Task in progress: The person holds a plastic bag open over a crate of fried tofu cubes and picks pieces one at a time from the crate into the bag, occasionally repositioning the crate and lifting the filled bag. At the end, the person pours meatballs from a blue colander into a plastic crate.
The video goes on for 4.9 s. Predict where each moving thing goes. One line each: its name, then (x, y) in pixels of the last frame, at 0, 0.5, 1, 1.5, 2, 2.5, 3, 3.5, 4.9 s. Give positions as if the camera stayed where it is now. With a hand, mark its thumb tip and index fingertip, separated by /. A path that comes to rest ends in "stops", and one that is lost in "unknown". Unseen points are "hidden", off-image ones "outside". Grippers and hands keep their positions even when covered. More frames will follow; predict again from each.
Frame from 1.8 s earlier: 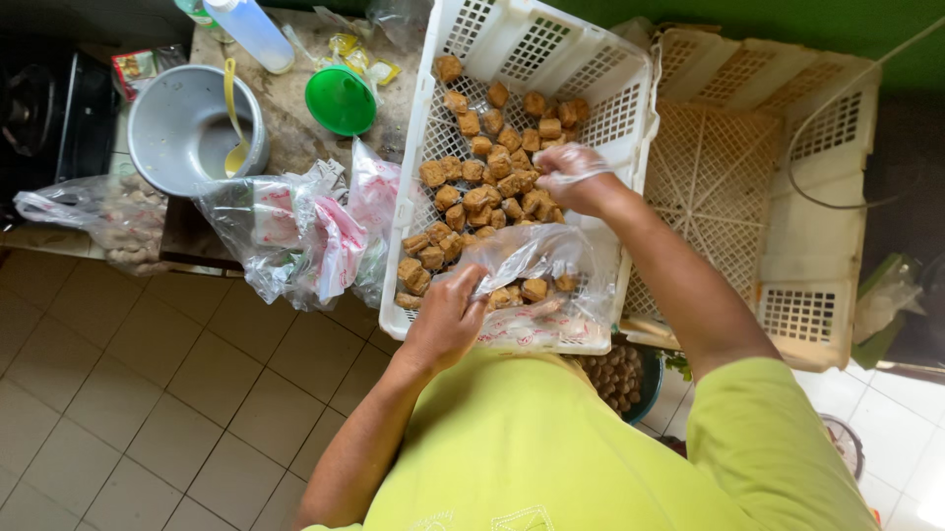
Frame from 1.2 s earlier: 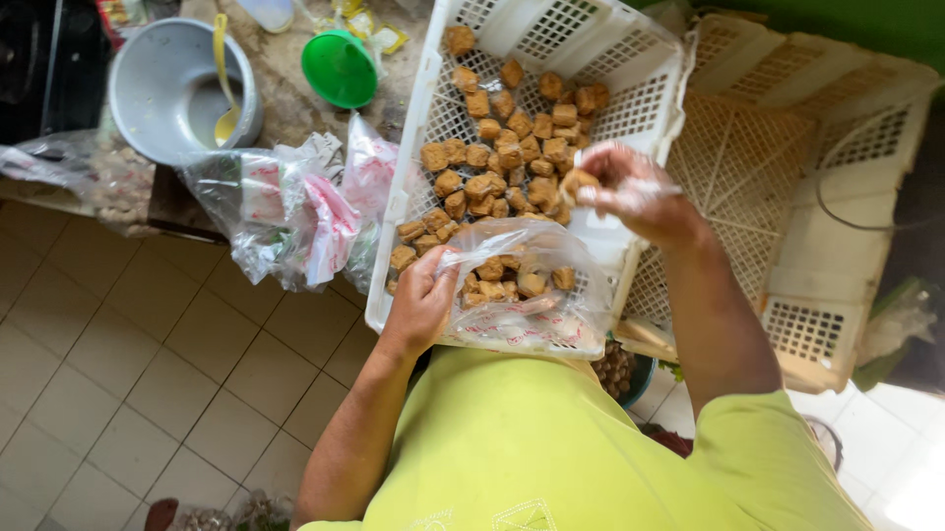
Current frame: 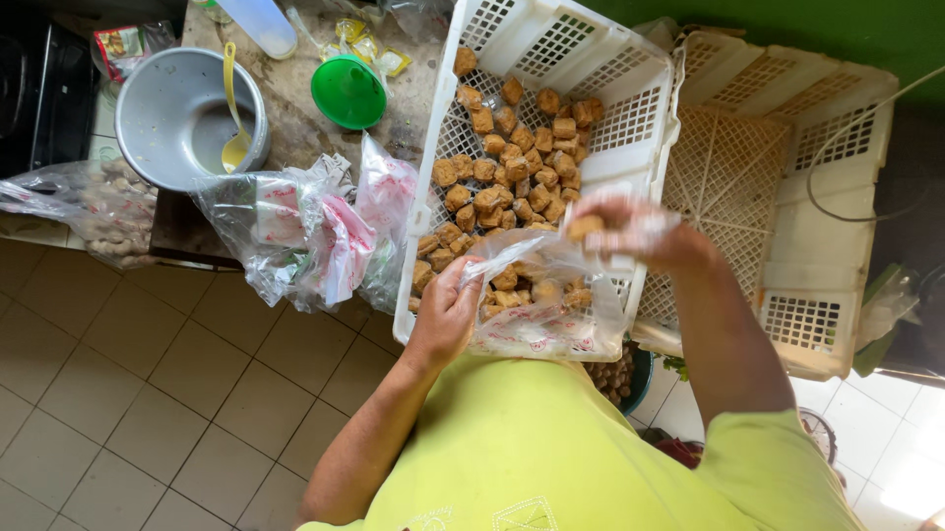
clear plastic bag with red print: (537, 294) (542, 296) (539, 304) (538, 304) (538, 307) (534, 295) (531, 296) (514, 286) hidden
left hand: (481, 274)/(489, 272) (477, 272)/(490, 269) (480, 270)/(490, 270) (477, 274)/(488, 271) (476, 270)/(488, 265) (475, 275)/(484, 267) (484, 274)/(494, 257) (450, 261)/(457, 228) (639, 350)/(624, 324)
right hand: (573, 243)/(554, 225) (515, 179)/(505, 154) (552, 303)/(536, 287) (432, 188)/(429, 156) (529, 307)/(511, 290) (558, 143)/(550, 126) (551, 317)/(539, 297) (667, 510)/(688, 507) (648, 434)/(644, 436)

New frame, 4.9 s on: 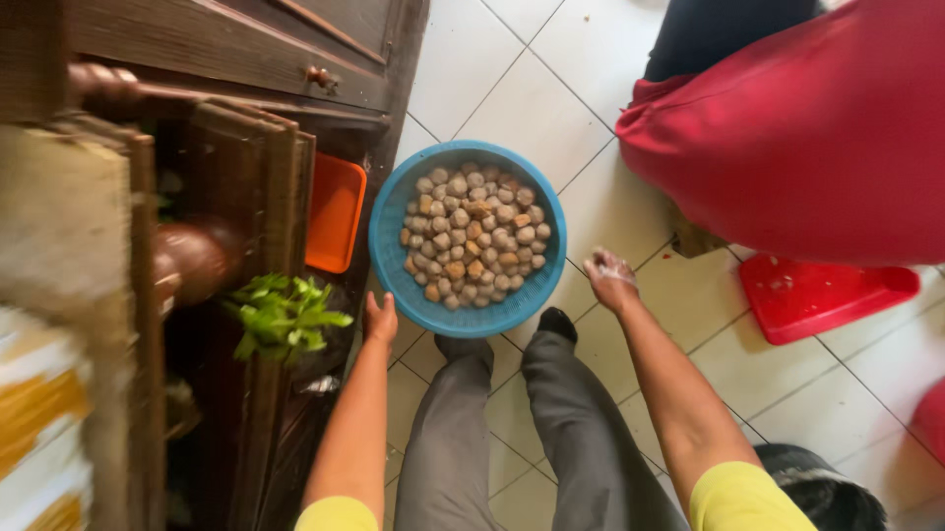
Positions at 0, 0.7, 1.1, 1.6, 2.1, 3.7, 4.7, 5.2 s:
blue plastic colander: (468, 239) (476, 247) (630, 424) outside outside outside outside outside
pile of meatballs: (474, 236) (479, 244) (624, 398) outside outside outside outside outside
left hand: (396, 257)/(364, 256) (357, 238)/(374, 243) (425, 408)/(455, 405) outside outside unknown
right hand: (567, 243)/(580, 234) (561, 196)/(569, 227) (826, 325)/(828, 319) outside outside outside outside outside

